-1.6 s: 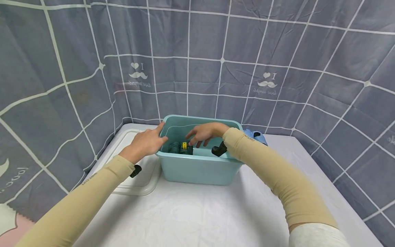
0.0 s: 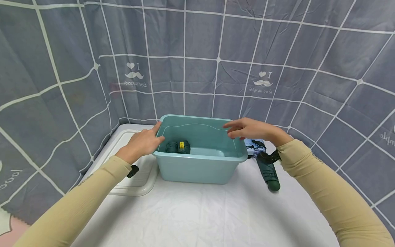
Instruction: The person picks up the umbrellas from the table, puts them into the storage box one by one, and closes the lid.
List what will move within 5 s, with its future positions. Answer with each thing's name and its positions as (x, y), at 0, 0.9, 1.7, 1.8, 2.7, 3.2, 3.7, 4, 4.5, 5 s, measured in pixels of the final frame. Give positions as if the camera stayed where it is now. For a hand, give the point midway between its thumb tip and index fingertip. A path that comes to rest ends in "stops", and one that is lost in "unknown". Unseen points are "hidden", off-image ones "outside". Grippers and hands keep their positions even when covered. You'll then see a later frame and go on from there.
right hand: (224, 132) (246, 134) (256, 141) (257, 143) (265, 150) (264, 155) (262, 157) stops

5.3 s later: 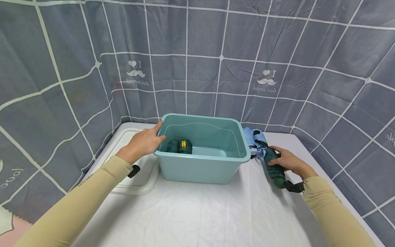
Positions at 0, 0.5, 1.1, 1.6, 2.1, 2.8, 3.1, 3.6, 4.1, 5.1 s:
dark green folded umbrella: (274, 167) (275, 161) (274, 156) (269, 149) (262, 142) (251, 135) (246, 133) (235, 132) (226, 132) (213, 138)
right hand: (267, 156) (269, 149) (267, 144) (262, 135) (255, 128) (245, 120) (239, 119) (229, 118) (219, 120) (205, 128)

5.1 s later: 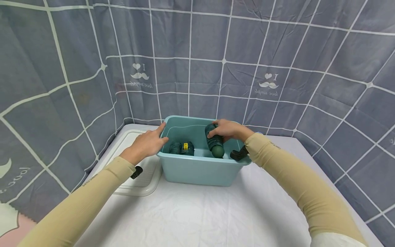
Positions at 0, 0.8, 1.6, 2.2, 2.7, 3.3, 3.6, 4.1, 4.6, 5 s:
dark green folded umbrella: (215, 140) (209, 145) (206, 150) (204, 152) stops
right hand: (207, 129) (200, 138) (196, 150) (195, 152) (196, 147) (195, 148) (197, 147) (199, 142) (210, 137) (219, 134)

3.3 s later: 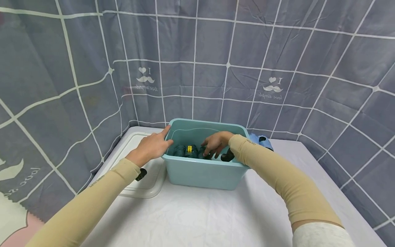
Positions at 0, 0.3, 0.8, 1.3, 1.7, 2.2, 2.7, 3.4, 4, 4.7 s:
right hand: (200, 150) (201, 149) (204, 145) (214, 140) (223, 136) (233, 130) (244, 126) (255, 129) (260, 132) (264, 138)

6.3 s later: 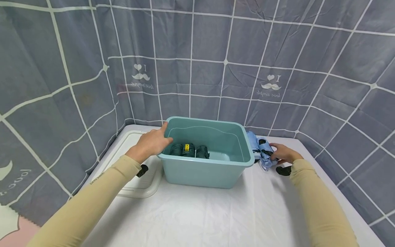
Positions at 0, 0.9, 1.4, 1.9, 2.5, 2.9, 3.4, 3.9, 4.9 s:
light blue and black folded umbrella: (266, 152) (266, 153) (266, 154) (268, 154) (270, 151) (272, 148) (272, 141) (270, 136) (262, 132)
right hand: (269, 152) (264, 147) (265, 148) (267, 148) (270, 145) (271, 140) (272, 134) (269, 128) (259, 123)

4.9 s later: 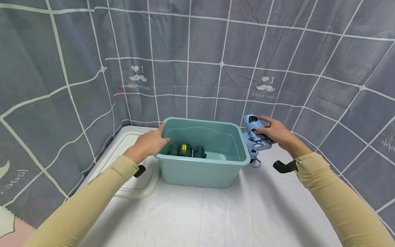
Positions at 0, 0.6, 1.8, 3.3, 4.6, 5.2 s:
light blue and black folded umbrella: (257, 132) (247, 132) (228, 138) (217, 149) (213, 153) (212, 155)
right hand: (254, 123) (243, 123) (222, 130) (208, 145) (205, 153) (207, 153)

